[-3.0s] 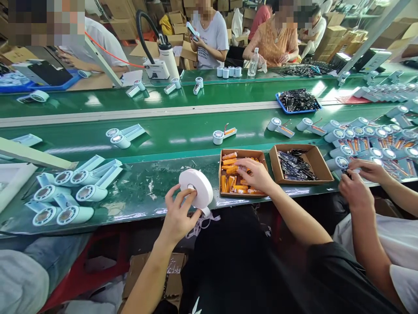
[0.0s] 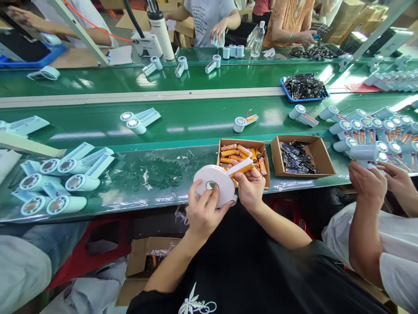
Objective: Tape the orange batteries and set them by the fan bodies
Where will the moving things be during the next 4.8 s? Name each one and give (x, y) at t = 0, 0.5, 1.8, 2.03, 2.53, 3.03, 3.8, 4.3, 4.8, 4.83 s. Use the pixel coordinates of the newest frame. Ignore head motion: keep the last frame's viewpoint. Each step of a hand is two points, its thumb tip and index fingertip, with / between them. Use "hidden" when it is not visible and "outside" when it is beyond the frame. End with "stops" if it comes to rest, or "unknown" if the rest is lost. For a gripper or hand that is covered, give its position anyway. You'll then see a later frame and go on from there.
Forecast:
white tape roll: (214, 186) (179, 182) (180, 183) (180, 183) (180, 183) (180, 183) (187, 181) (194, 179) (197, 180) (197, 180)
light blue fan body: (143, 122) (143, 122) (206, 129) (206, 130) (220, 113) (249, 115) stops
light blue fan body: (133, 116) (133, 116) (133, 116) (133, 116) (143, 105) (131, 160) (134, 167) stops
orange battery: (242, 168) (295, 157) (212, 125) (217, 125) (232, 123) (257, 119) stops
orange battery: hidden hidden hidden hidden hidden hidden hidden (235, 155) (233, 161) (231, 167)
left hand: (229, 198)/(221, 185) (179, 182)/(178, 176) (207, 125)/(205, 125) (210, 123)/(207, 123) (163, 114)/(162, 107) (156, 178)/(151, 167) unknown
right hand: (233, 174)/(236, 162) (293, 158)/(309, 142) (209, 131)/(209, 125) (209, 134)/(208, 129) (226, 123)/(225, 121) (244, 160)/(238, 155) (216, 208)/(217, 206) (232, 158)/(228, 154) (228, 165)/(229, 167) (227, 169)/(229, 171)

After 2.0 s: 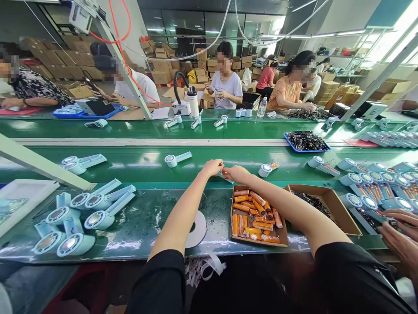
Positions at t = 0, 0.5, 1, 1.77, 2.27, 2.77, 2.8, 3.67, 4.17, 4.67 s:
white tape roll: (193, 229) (193, 229) (193, 229) (202, 227) (209, 226) (213, 227) (213, 227) (221, 227) (216, 239) (191, 224)
light blue fan body: (224, 175) (237, 161) (267, 172) stops
light blue fan body: (176, 159) (182, 157) (161, 203) (159, 208) (159, 208) (159, 208) (159, 208) (159, 208) (159, 208) (168, 196)
orange battery: (234, 172) (249, 173) (273, 176) stops
orange battery: hidden hidden hidden hidden (256, 209) (258, 217) (256, 223) (258, 232) (310, 200) (303, 236)
left hand: (226, 168)/(223, 167) (188, 158)/(187, 152) (171, 220)/(169, 207) unknown
right hand: (225, 178)/(224, 173) (240, 169)/(239, 167) (262, 210)/(255, 204) (231, 268)/(232, 263) (249, 206)/(244, 201) (247, 215)/(246, 216) (245, 219)/(246, 220) (245, 222)/(242, 220) (307, 196)/(309, 192) (302, 233)/(308, 219)

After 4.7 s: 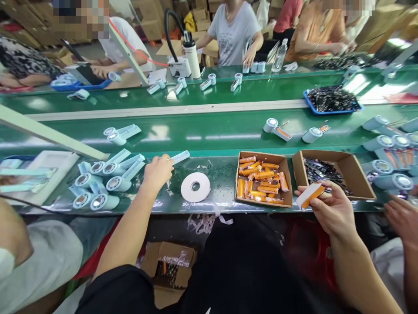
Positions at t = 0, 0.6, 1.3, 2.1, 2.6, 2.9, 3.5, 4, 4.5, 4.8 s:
white tape roll: (195, 187) (195, 187) (195, 187) (203, 184) (193, 188) (204, 188) (234, 193) (237, 194) (236, 190) (232, 197)
light blue fan body: (172, 161) (223, 141) (224, 134) (259, 133) stops
orange battery: (311, 195) (227, 133) (230, 131) (265, 127) stops
orange battery: hidden hidden hidden hidden hidden (277, 168) (278, 188) (263, 192) (272, 186) (268, 182)
left hand: (173, 166)/(175, 163) (222, 136)/(223, 138) (223, 135)/(223, 130) (206, 202)/(204, 187) (200, 201)/(195, 191) (207, 202)/(206, 192) (226, 205)/(238, 197) (227, 204)/(240, 196) (247, 202)/(241, 192) (244, 209)/(239, 199)
right hand: (308, 195)/(317, 181) (227, 138)/(226, 132) (239, 131)/(236, 132) (224, 220)/(220, 195) (263, 177)/(258, 167) (276, 173)/(272, 161) (275, 191)/(273, 174) (255, 202)/(251, 182) (267, 191)/(280, 175) (270, 181)/(279, 168)

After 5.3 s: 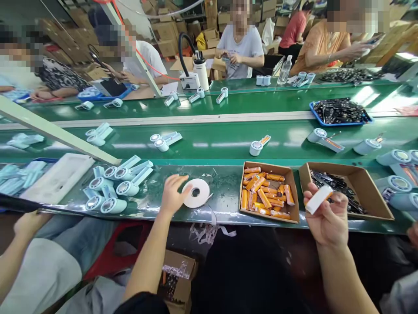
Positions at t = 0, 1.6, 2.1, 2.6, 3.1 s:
white tape roll: (196, 193) (196, 193) (192, 196) (206, 197) hidden
light blue fan body: (167, 142) (227, 146) (230, 144) (243, 147) (243, 147)
orange battery: (319, 199) (233, 149) (241, 150) (251, 151) (251, 151)
left hand: (190, 182)/(189, 176) (231, 141)/(229, 142) (200, 210)/(201, 196) (206, 209)/(205, 197) unknown
right hand: (320, 200)/(331, 197) (232, 151)/(230, 149) (234, 151)/(233, 147) (223, 258)/(223, 248) (256, 183)/(253, 174)

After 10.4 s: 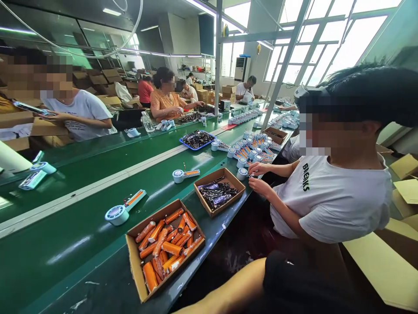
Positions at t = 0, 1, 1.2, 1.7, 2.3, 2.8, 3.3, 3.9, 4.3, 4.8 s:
light blue fan body: hidden hidden outside outside outside outside outside outside (105, 235) (115, 229)
orange battery: hidden hidden (160, 228) (158, 250) (153, 267) (157, 255) (205, 223) (214, 220) (154, 230) (133, 212)

